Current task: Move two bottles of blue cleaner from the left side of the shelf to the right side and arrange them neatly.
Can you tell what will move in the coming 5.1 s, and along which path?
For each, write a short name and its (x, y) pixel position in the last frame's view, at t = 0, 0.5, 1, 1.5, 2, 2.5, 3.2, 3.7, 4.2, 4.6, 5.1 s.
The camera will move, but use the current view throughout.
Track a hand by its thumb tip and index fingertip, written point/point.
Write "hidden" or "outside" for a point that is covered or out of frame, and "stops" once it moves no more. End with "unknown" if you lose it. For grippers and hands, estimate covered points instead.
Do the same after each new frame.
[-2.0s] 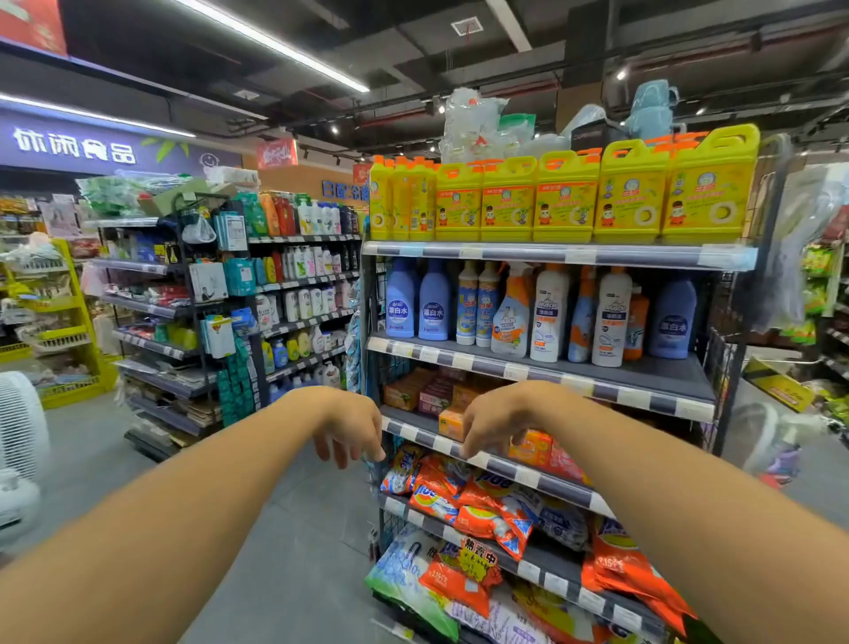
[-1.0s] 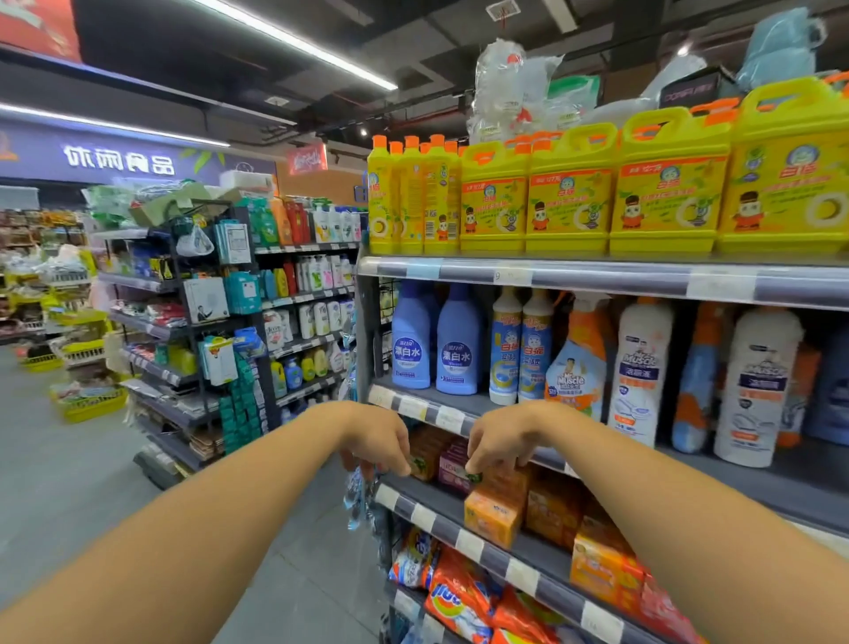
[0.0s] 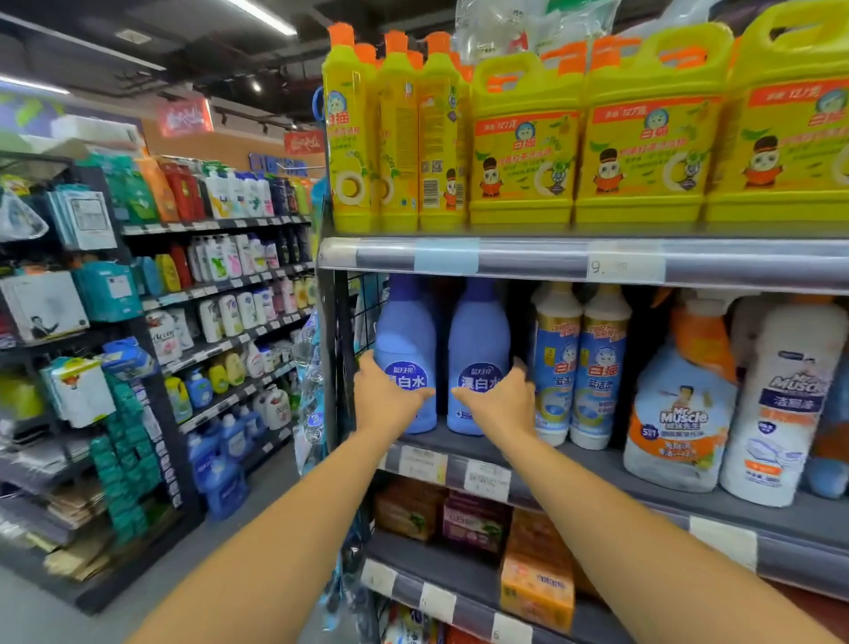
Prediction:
blue bleach bottle: (405, 359) (406, 357) (410, 354) (439, 441) outside outside outside outside outside outside outside
blue bleach bottle: (479, 359) (477, 358) (478, 356) (559, 432) outside outside outside outside outside outside hidden
left hand: (435, 389)/(374, 352) (439, 382)/(396, 358) (442, 374)/(400, 349) (482, 471)/(435, 435) outside outside outside outside outside outside outside
right hand: (449, 388)/(512, 364) (435, 387)/(505, 370) (439, 376)/(501, 364) (513, 471)/(578, 441) outside outside outside outside outside outside outside

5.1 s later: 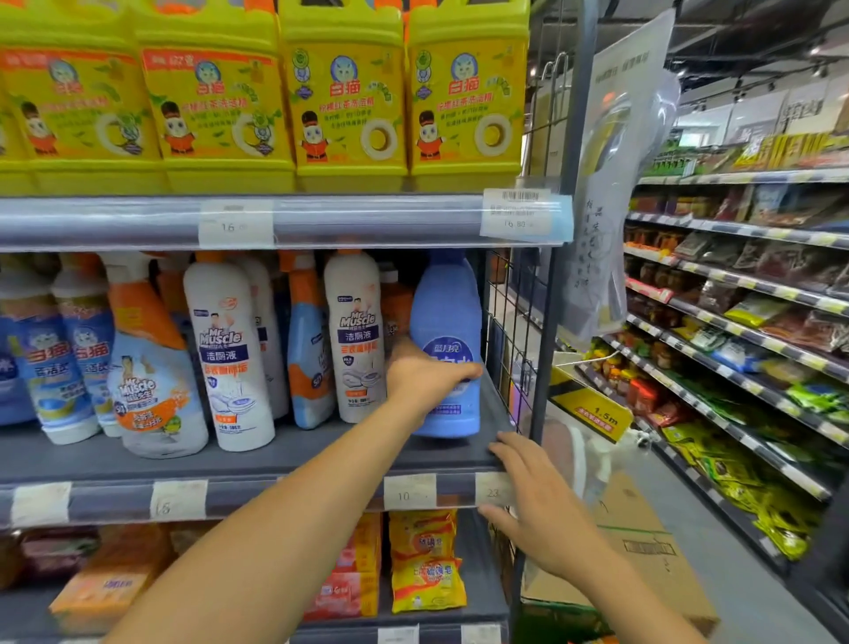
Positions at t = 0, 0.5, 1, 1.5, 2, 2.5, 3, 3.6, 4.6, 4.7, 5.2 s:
blue bleach bottle: (446, 348) (453, 329) (454, 327) (455, 325) (417, 354) stops
left hand: (487, 364)/(432, 348) (486, 350)/(439, 331) (479, 376)/(427, 354) (470, 395)/(444, 382) (257, 518)/(249, 465) outside outside outside outside outside outside
right hand: (475, 504)/(486, 440) (472, 501)/(483, 442) (472, 501)/(484, 443) (472, 503)/(484, 446) (331, 490)/(343, 456) (31, 551)/(69, 496) outside outside/(53, 351) outside outside outside/(18, 524)

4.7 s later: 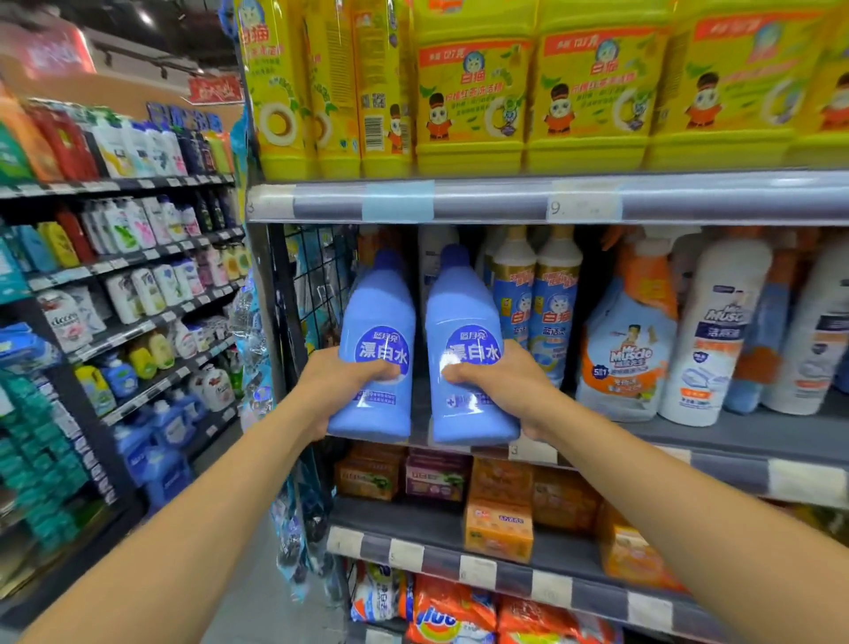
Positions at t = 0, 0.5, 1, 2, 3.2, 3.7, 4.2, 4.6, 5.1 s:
blue bleach bottle: (377, 348) (581, 452) outside outside outside outside outside outside outside
blue bleach bottle: (467, 348) (788, 472) outside outside outside stops
left hand: (400, 374)/(385, 364) (617, 497)/(586, 475) outside outside outside outside outside outside outside
right hand: (442, 374)/(456, 363) (750, 524)/(727, 474) outside outside outside outside outside outside outside

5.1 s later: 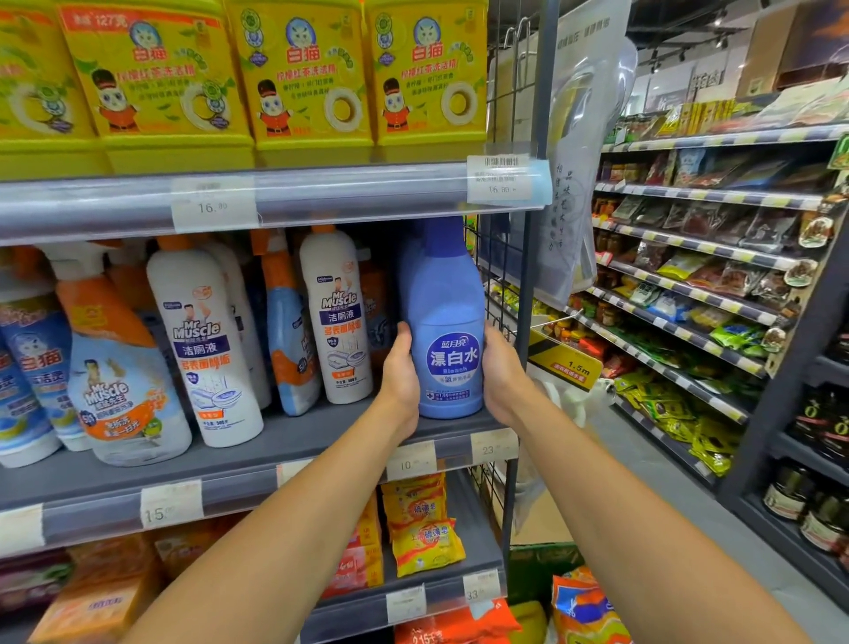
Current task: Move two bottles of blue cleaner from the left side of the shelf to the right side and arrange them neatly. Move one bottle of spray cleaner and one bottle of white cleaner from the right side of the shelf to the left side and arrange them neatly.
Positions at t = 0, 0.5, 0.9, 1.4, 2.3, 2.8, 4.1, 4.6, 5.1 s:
blue and orange spray cleaner bottle: (119, 374) (119, 374) (119, 374) (119, 374) (129, 369) (125, 373) (58, 430) outside outside
white cleaner bottle with orange cap: (203, 345) (203, 345) (203, 345) (203, 345) (210, 343) (215, 341) (204, 353) (61, 479) outside
left hand: (404, 323)/(451, 328) (417, 334)/(443, 346) (374, 436)/(375, 427) (201, 556)/(212, 544) (156, 411)/(102, 387) (146, 410)/(140, 384) (63, 472)/(101, 435) outside outside
right hand: (476, 325)/(446, 331) (489, 328)/(461, 342) (446, 393)/(453, 371) (325, 483)/(326, 459) (185, 402)/(230, 366) (183, 402)/(232, 374) (178, 400)/(219, 371) (26, 547)/(65, 497) outside

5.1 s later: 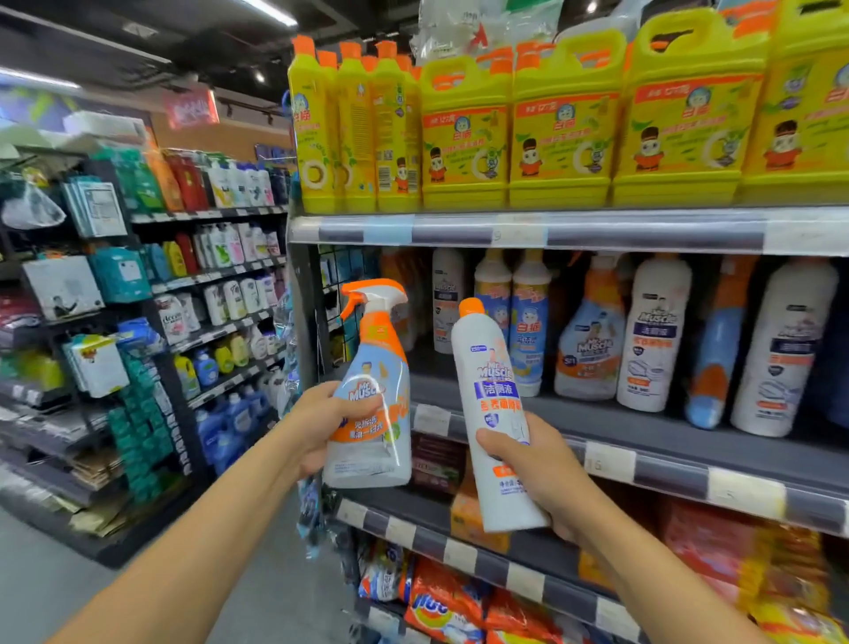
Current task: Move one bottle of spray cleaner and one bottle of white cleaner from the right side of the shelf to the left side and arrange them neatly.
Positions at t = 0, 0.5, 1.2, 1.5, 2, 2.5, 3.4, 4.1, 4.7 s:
blue and orange spray cleaner bottle: (371, 396) (361, 335) (376, 317) (378, 316) (376, 317) (377, 313) (384, 307) stops
white cleaner bottle with orange cap: (495, 416) (409, 350) (421, 312) (428, 309) (431, 310) (434, 309) stops
left hand: (382, 405)/(381, 398) (373, 339)/(375, 337) (388, 329)/(379, 309) (384, 328)/(377, 307) (379, 346)/(363, 316) (402, 355)/(355, 329) (404, 347)/(362, 321) (402, 371)/(390, 360) (553, 512)/(551, 466)
right hand: (476, 434)/(483, 423) (405, 356)/(414, 359) (413, 331)/(433, 321) (418, 336)/(440, 319) (423, 346)/(443, 330) (426, 364)/(447, 347) (430, 352)/(452, 340) (423, 378)/(439, 375) (653, 536)/(670, 491)

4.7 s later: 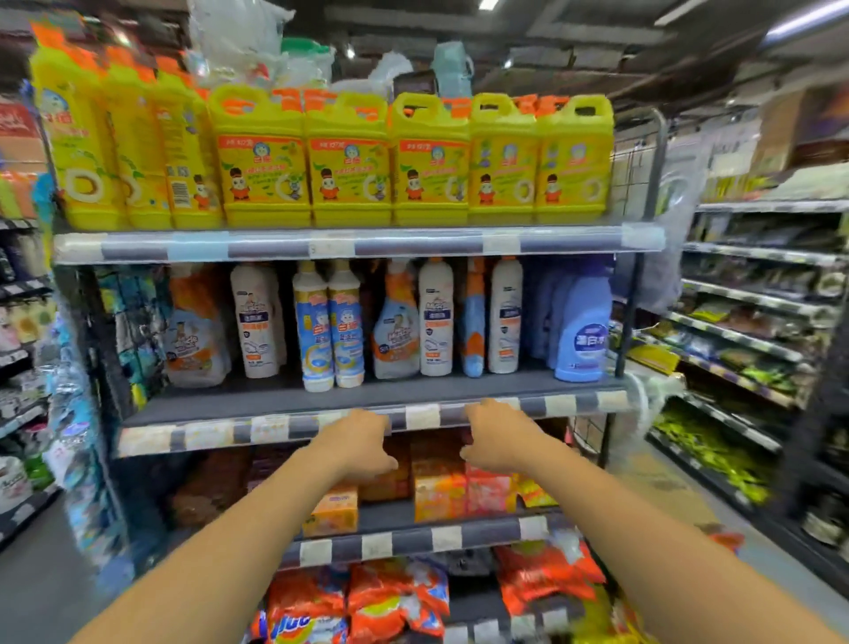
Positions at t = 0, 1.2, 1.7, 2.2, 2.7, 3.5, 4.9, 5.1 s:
blue and orange spray cleaner bottle: (397, 328) (399, 324) (400, 325) (401, 327) (391, 332) (394, 368) (105, 477) (109, 450)
white cleaner bottle with orange cap: (435, 317) (438, 317) (437, 319) (436, 320) (433, 322) (457, 350) (226, 417) (220, 400)
left hand: (395, 458)/(387, 428) (408, 355)/(381, 342) (411, 354)/(387, 347) (417, 347)/(397, 345) (408, 351)/(396, 343) (412, 373)/(404, 375) (101, 481)/(124, 471) (101, 453)/(126, 445)
right hand: (459, 446)/(464, 416) (427, 349)/(446, 343) (428, 344)/(448, 338) (420, 346)/(445, 336) (421, 341)/(438, 332) (447, 358)/(446, 355) (211, 434)/(214, 432) (202, 416)/(210, 412)

